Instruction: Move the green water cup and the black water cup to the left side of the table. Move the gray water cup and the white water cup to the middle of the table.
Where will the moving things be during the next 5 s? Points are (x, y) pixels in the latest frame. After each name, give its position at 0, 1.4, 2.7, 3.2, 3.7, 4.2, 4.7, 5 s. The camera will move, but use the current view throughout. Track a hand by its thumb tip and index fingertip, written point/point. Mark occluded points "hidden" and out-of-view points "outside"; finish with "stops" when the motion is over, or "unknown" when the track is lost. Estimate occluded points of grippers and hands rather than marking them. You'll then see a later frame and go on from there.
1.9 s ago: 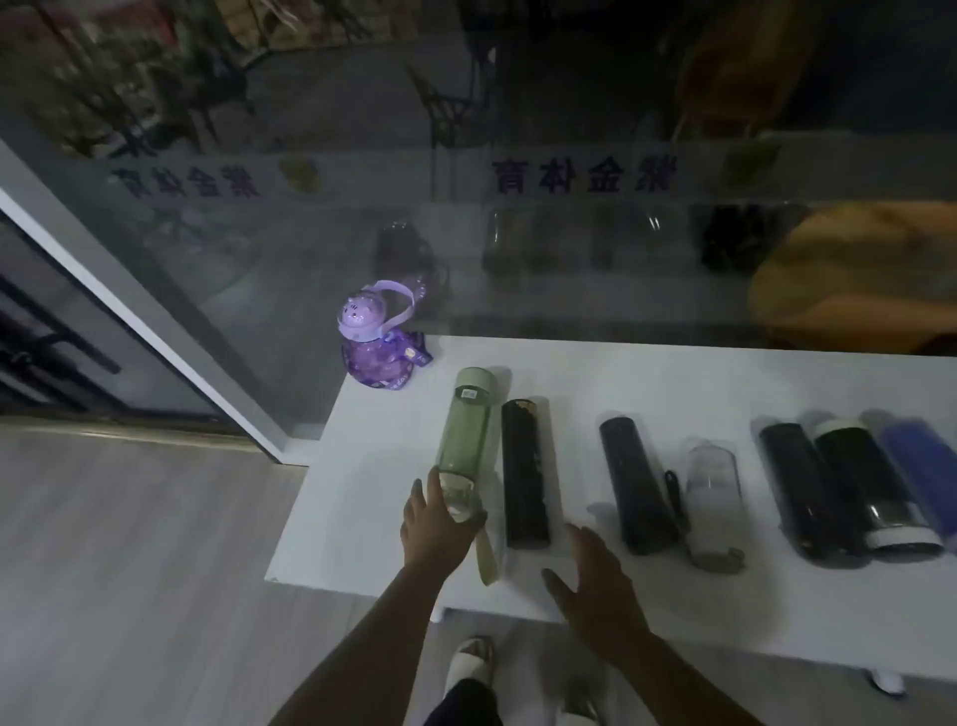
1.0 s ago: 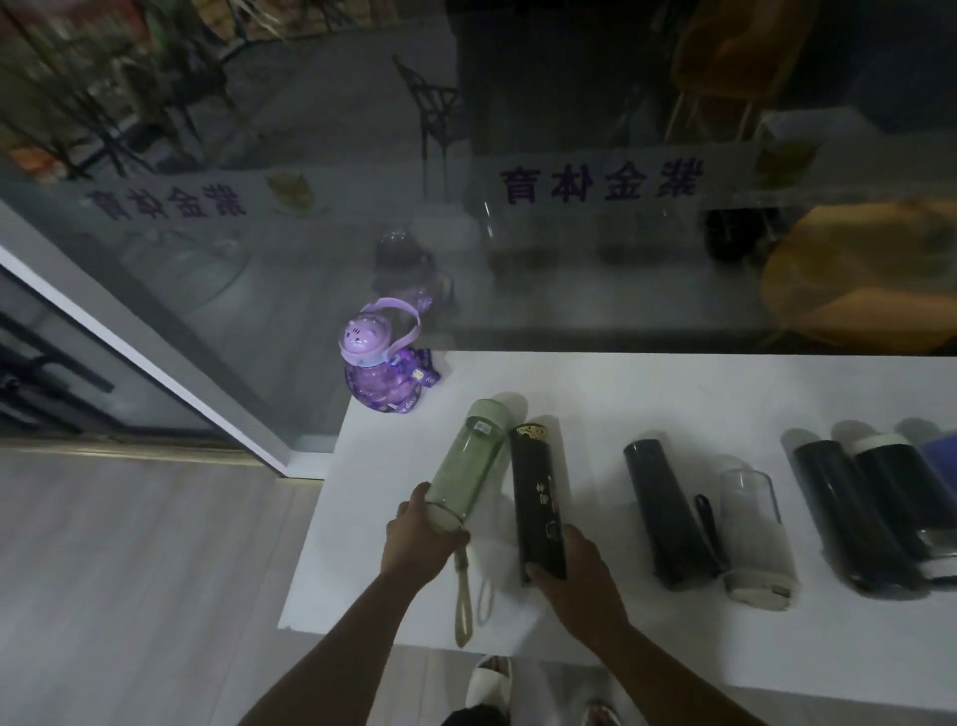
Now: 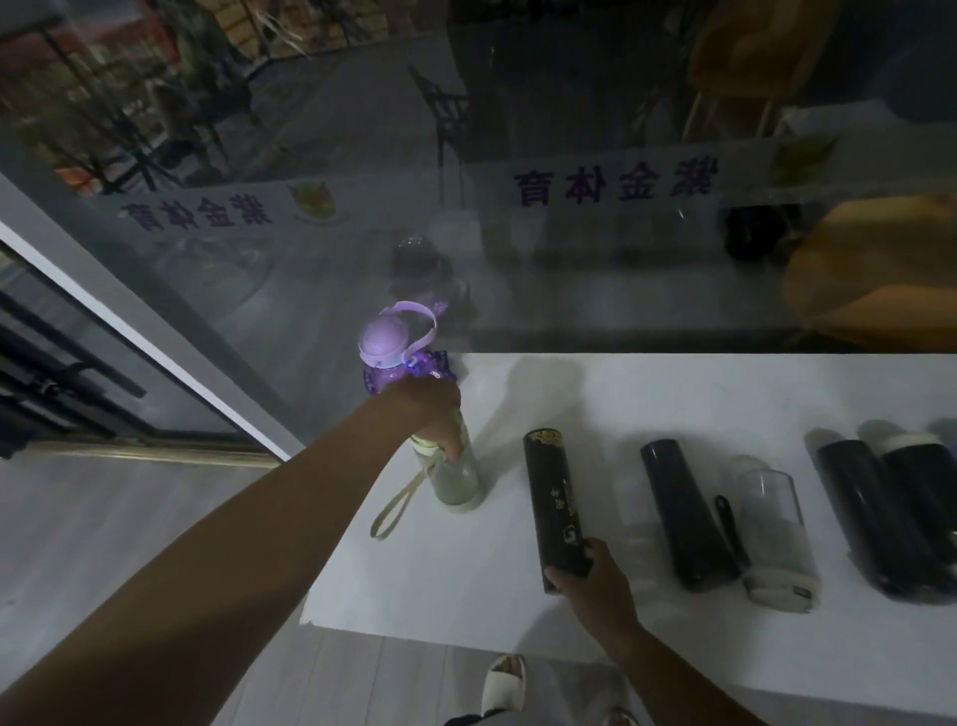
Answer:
tall black flask with gold pattern: (556, 506) (546, 498) (542, 431) stops
gray bottle with black lid and strap: (688, 513) (688, 513) (679, 498) (656, 512) (613, 515) (602, 530) (621, 527) (621, 527)
left hand: (462, 457)/(453, 408) (566, 572)/(525, 525) (584, 527)/(552, 446) (534, 631)/(505, 554) (527, 627)/(524, 555) (524, 653)/(534, 582) (736, 712)/(747, 625) (836, 652)/(785, 551)
right hand: (546, 578)/(568, 554) (689, 625)/(715, 572) (668, 570)/(684, 502) (632, 589)/(646, 512) (609, 543)/(614, 509) (576, 513)/(595, 488) (798, 562)/(845, 541) (877, 618)/(914, 587)

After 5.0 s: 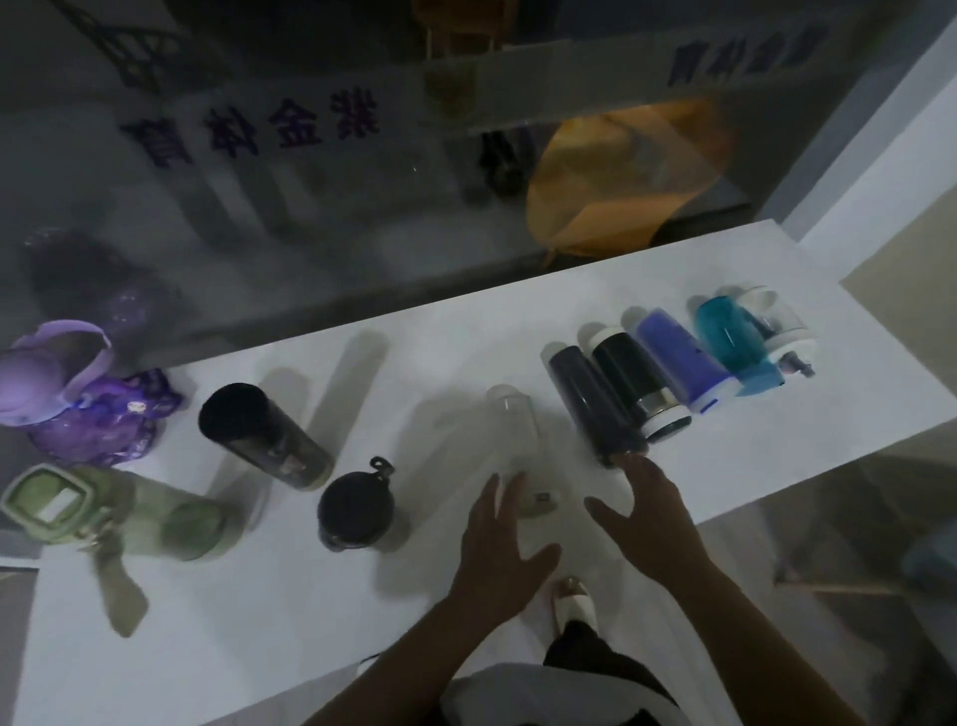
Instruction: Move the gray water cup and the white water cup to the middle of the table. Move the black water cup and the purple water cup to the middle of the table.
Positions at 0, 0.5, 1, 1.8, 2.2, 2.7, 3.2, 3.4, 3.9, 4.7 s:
clear cup with cream lid: (522, 449) (521, 448) (494, 397) (479, 395) (464, 395) stops
smoky black bottle with black lid: (595, 404) (595, 404) (595, 404) (595, 404) (595, 404) (567, 405) (545, 443) (533, 464) (545, 461) (545, 461)
black flask with silver and white bands: (639, 385) (639, 385) (639, 385) (639, 385) (639, 385) (639, 385) (639, 385) (639, 385) (639, 385) (608, 381)
left hand: (561, 545)/(518, 471) (582, 474)/(508, 478) (534, 428)/(503, 370) (514, 404)/(476, 338) (520, 553)/(474, 484) (502, 590)/(462, 520) (504, 591)/(483, 519) (506, 596)/(487, 524) (600, 584)/(578, 518) (665, 414)/(597, 407)
right hand: (585, 501)/(609, 461) (642, 470)/(639, 423) (660, 463)/(651, 414) (638, 476)/(649, 430) (585, 462)/(598, 404) (566, 467)/(575, 409) (536, 433)/(539, 415) (527, 466)/(526, 444) (573, 415)/(567, 371) (709, 395)/(719, 349)

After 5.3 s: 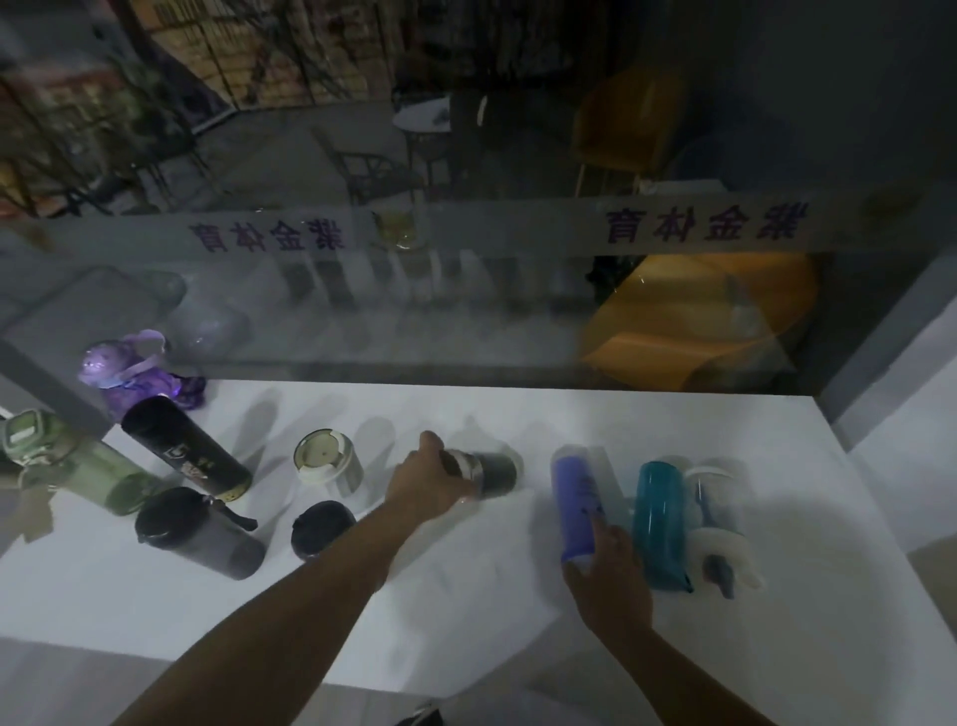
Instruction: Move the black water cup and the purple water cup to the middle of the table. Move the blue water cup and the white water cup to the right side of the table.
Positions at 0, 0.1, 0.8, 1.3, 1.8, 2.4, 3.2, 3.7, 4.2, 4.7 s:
black flask with silver and white bands: (480, 473) (475, 468) (458, 459) (450, 453) stops
purple tumbler with pale lid: (577, 509) (576, 510) (564, 547) (561, 548) (535, 524) (491, 552) stops
teal blue bottle: (661, 525) (661, 525) (661, 525) (661, 525) (661, 525) (661, 525) (661, 525) (658, 519) (629, 463) (627, 475)
clear straw cup with white lid: (718, 530) (718, 530) (718, 530) (718, 530) (718, 530) (718, 530) (718, 530) (719, 511) (727, 529) (736, 551)
left hand: (477, 488)/(442, 449) (472, 459)/(451, 427) (452, 460)/(465, 408) (471, 534)/(439, 466) (412, 673)/(400, 603) (392, 714)/(404, 626) (643, 595)/(618, 528) (691, 575)/(644, 530) (645, 478)/(625, 430) (638, 483)/(632, 432)
right hand: (564, 559)/(594, 513) (563, 564)/(593, 514) (556, 607)/(593, 552) (538, 614)/(589, 560) (519, 552)/(540, 509) (448, 565)/(461, 496) (725, 522)/(741, 536) (703, 526)/(727, 534) (704, 558)/(742, 542) (727, 612)/(763, 556)

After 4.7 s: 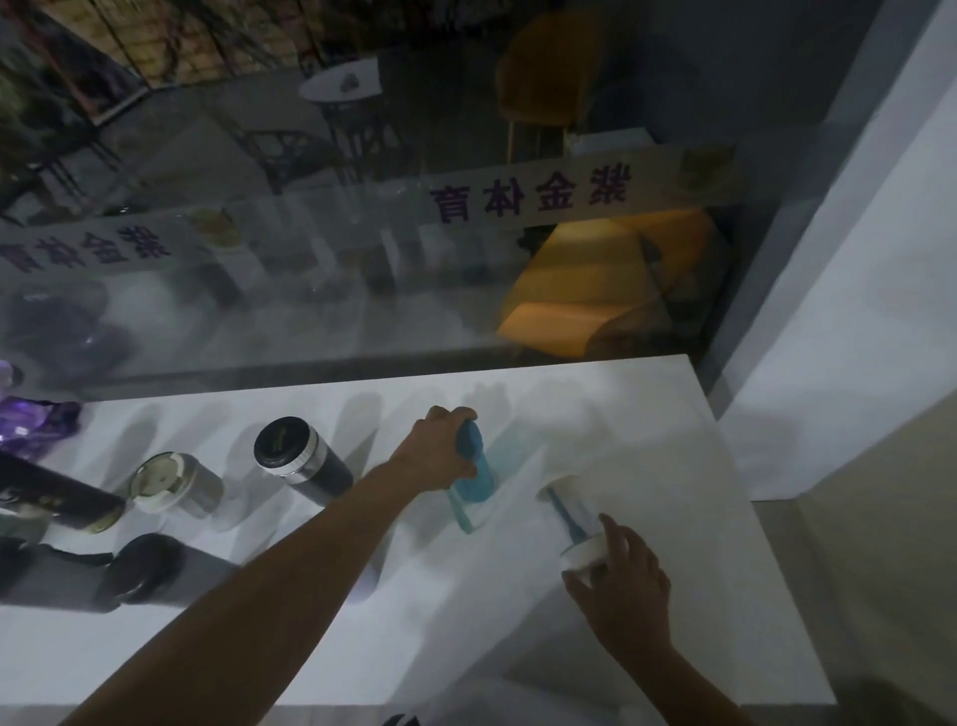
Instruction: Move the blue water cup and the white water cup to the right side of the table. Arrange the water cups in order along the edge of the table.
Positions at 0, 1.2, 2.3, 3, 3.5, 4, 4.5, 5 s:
green bottle with strap: outside outside outside outside outside outside outside (12, 398)
teal blue bottle: (473, 463) (246, 469) stops
clear straw cup with white lid: (576, 524) (555, 555) (575, 560) stops
left hand: (472, 472)/(473, 420) (416, 725)/(419, 634) outside outside outside outside outside outside
right hand: (564, 585)/(603, 525) (520, 571)/(548, 514) (45, 567)/(89, 490) outside outside outside outside outside

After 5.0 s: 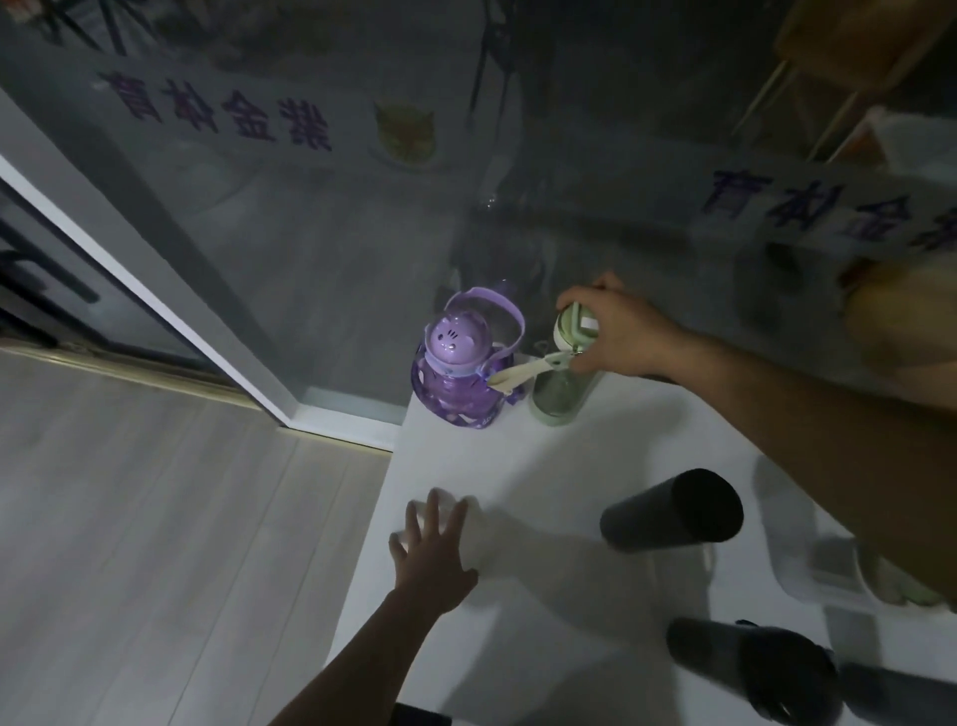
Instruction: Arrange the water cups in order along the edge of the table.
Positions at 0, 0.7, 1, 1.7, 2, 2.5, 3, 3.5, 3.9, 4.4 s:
tall black flask with gold pattern: (673, 510) (673, 510) (673, 510) (688, 408) (674, 392) (685, 394) stops
gray bottle with black lid and strap: (755, 668) (755, 668) (755, 668) (755, 668) (755, 668) (755, 668) (755, 668) (751, 644) (802, 503) (761, 422)
left hand: (478, 570)/(465, 495) (494, 558)/(478, 488) (503, 542)/(484, 473) (496, 557)/(490, 491) (489, 561)/(489, 496) (484, 568)/(487, 502) (557, 600)/(563, 520) (558, 637)/(557, 558) (593, 634)/(571, 557) (601, 649)/(575, 570)
right hand: (571, 368)/(559, 306) (610, 390)/(642, 307) (666, 531)/(699, 440) (697, 414)/(711, 356) (678, 396)/(695, 338) (699, 399)/(739, 332) (739, 672)/(829, 606) (773, 686)/(787, 595) (842, 533)/(828, 447) (789, 439)/(777, 372)

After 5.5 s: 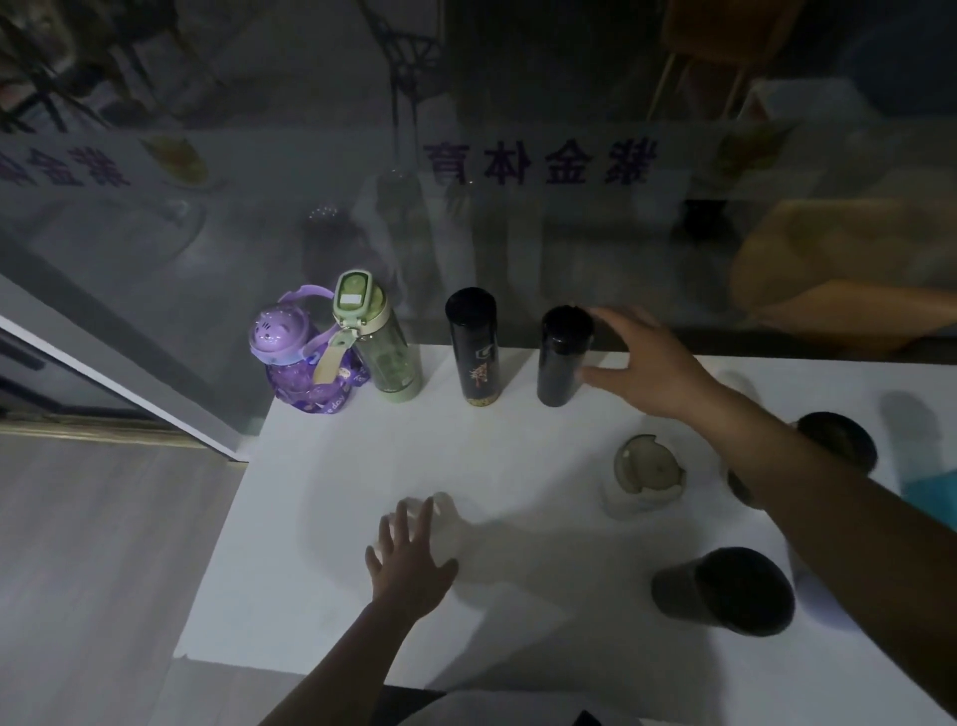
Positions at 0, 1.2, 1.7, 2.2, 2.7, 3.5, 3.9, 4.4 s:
clear cup with cream lid: (643, 475) (634, 369) (632, 369) (644, 366) stops
black flask with silver and white bands: (819, 449) (819, 449) (819, 449) (819, 449) (786, 463) (763, 377) (749, 371) (779, 367)
left hand: (456, 558)/(426, 496) (464, 581)/(453, 515) (462, 586)/(453, 519) (533, 559)/(522, 493) (584, 581)/(564, 512) (627, 626)/(586, 552) (605, 628)/(584, 556) (634, 613)/(608, 536)
right hand: (577, 370)/(591, 307) (636, 386)/(641, 325) (634, 386)/(638, 318) (749, 383)/(780, 345) (796, 478)/(791, 410) (757, 380)/(735, 335) (746, 373)/(728, 322) (817, 421)/(830, 371)

